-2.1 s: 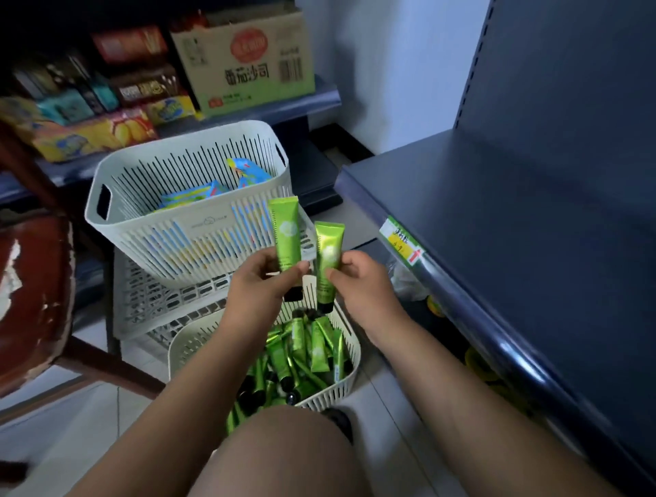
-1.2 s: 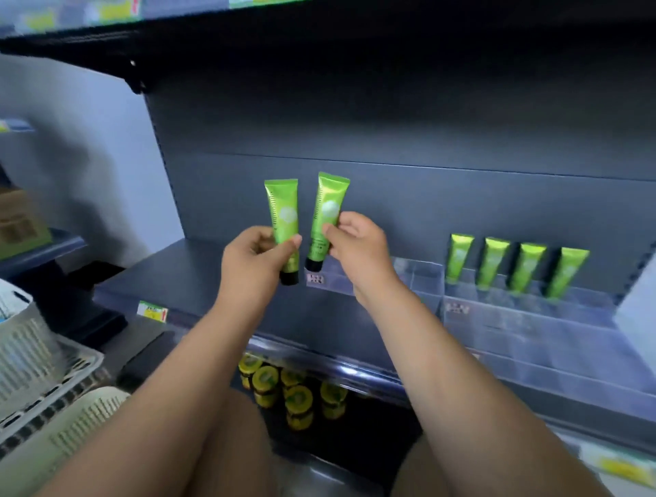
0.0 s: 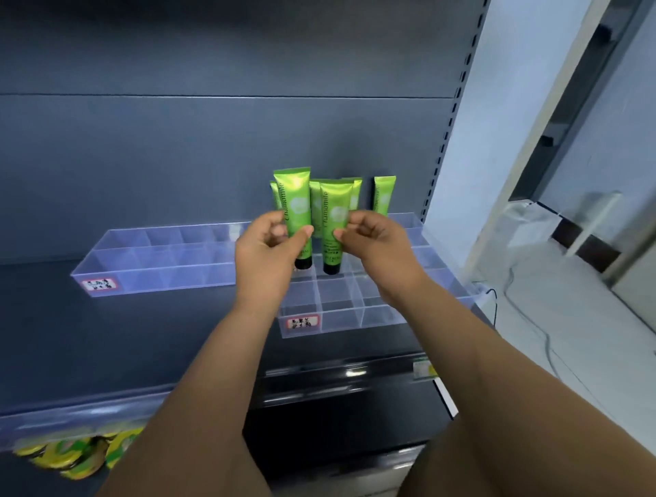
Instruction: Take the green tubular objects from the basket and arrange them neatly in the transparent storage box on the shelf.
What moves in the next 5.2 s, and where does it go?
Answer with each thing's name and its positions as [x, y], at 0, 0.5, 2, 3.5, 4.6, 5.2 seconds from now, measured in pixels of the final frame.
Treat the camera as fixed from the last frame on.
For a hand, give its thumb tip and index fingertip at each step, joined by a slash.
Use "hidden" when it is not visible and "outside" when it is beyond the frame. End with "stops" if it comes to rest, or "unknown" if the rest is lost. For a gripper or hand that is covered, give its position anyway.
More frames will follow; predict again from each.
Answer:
green tube with black cap: [297, 213] [390, 184] [393, 194] [409, 197] [412, 208] [421, 206]
green tube with black cap: [334, 223] [437, 178] [418, 202] [444, 184] stops
left hand: [308, 230]/[296, 219] [395, 199]/[383, 194] [401, 206]/[392, 202] [402, 207]/[397, 197] [399, 215]/[399, 228] [412, 195]/[397, 212]
right hand: [337, 235]/[339, 229] [421, 188]/[421, 181] [408, 212]/[410, 206] [416, 199]/[413, 197] [418, 212]/[418, 209] [428, 208]/[437, 224]

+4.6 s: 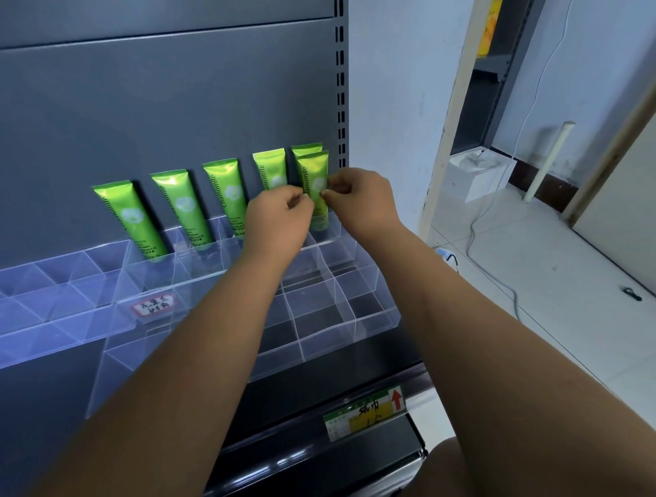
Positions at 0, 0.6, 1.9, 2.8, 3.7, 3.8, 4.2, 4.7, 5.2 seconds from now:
left hand: [300, 202]/[303, 219] [300, 173]/[284, 201] unknown
right hand: [326, 191]/[328, 187] [328, 187]/[348, 206] unknown

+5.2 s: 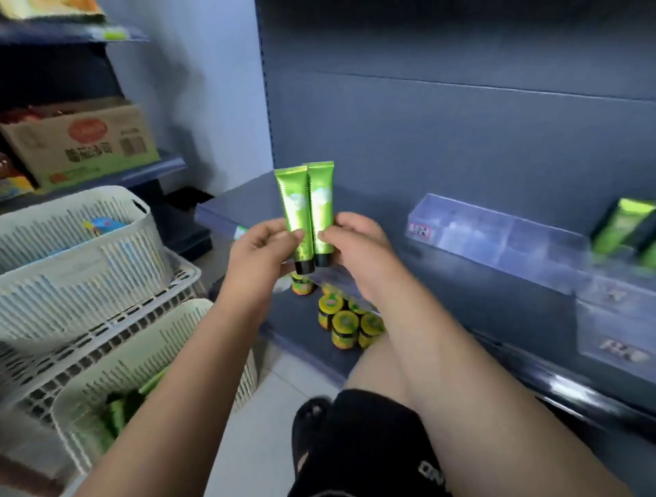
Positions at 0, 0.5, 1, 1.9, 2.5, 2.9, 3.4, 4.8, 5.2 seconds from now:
green tube with black cap: [297, 216] [652, 243] outside outside outside outside outside outside outside
green tube with black cap: [322, 211] outside outside outside outside outside outside outside outside
left hand: [300, 237]/[302, 231] [553, 259]/[555, 243] outside outside outside outside outside outside outside
right hand: [320, 236]/[315, 227] [604, 276]/[609, 262] outside outside outside outside outside outside outside

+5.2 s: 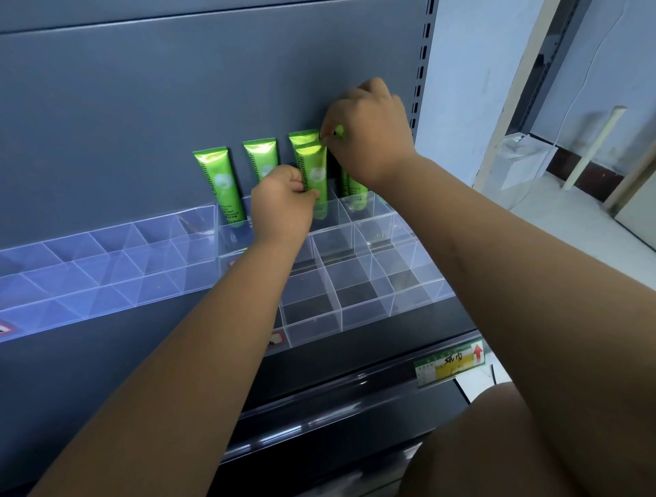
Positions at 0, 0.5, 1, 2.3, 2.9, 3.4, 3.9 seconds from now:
green tube with black cap: [314, 179] [314, 180] [313, 178] hidden [257, 194] stops
green tube with black cap: [356, 182] [356, 183] [355, 182] [363, 156] stops
left hand: [314, 192]/[304, 188] [313, 192]/[302, 189] [312, 188]/[303, 179] [263, 166]/[232, 171] outside unknown
right hand: [337, 127]/[329, 130] [338, 126]/[328, 129] [338, 131]/[326, 134] [271, 159]/[285, 118] outside unknown

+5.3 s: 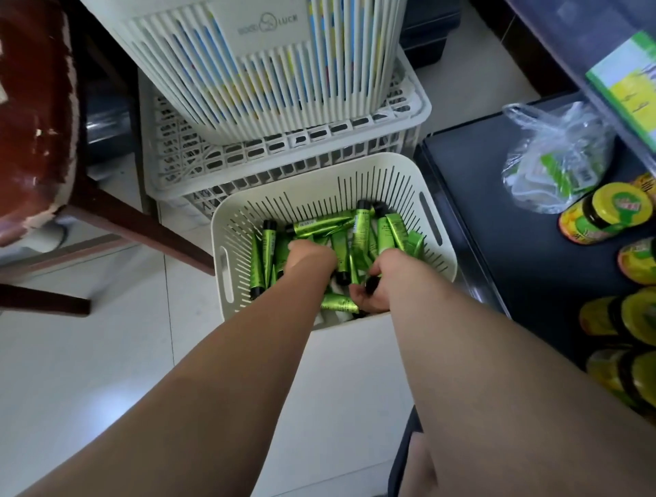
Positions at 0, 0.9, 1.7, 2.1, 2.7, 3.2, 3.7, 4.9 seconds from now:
green tube with black cap: [384, 246] [403, 232] hidden hidden hidden hidden hidden hidden
left hand: [321, 250]/[307, 244] [357, 224]/[334, 215] unknown
right hand: [369, 276]/[364, 283] [386, 245]/[390, 226] unknown

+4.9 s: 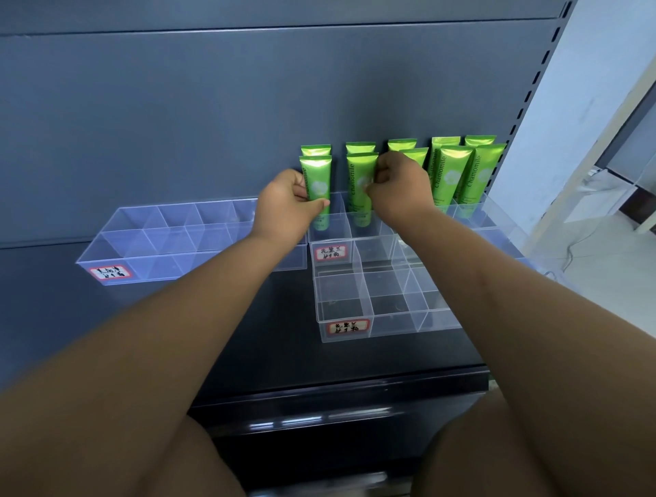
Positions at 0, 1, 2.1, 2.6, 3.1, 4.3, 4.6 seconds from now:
green tube with black cap: [318, 191] [318, 189] [248, 214] hidden hidden hidden hidden
green tube with black cap: [361, 189] [365, 186] [309, 210] hidden hidden hidden hidden
left hand: [327, 202]/[310, 193] [332, 192]/[309, 179] outside unknown
right hand: [366, 179]/[374, 172] [383, 193]/[388, 198] outside outside outside outside outside

